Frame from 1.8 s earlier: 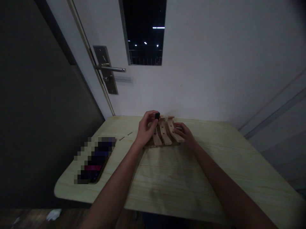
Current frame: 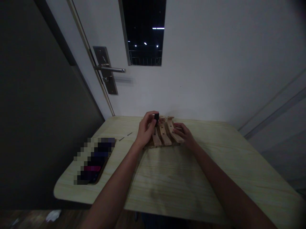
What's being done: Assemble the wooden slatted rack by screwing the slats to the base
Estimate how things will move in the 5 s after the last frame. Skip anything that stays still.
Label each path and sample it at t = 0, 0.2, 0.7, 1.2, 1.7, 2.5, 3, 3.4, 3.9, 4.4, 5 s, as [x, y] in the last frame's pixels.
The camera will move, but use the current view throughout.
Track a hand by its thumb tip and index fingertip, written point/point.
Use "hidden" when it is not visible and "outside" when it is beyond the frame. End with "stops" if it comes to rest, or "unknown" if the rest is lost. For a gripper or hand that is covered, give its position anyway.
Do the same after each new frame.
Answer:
left hand: [156, 120]/[158, 114] [161, 123]/[158, 115] [159, 121]/[159, 115] [157, 120]/[160, 114] [158, 122]/[157, 110] [161, 124]/[159, 114] [161, 123]/[159, 110] [162, 123]/[160, 116] [158, 122]/[159, 115] [160, 123]/[159, 113] [158, 121]/[159, 111]

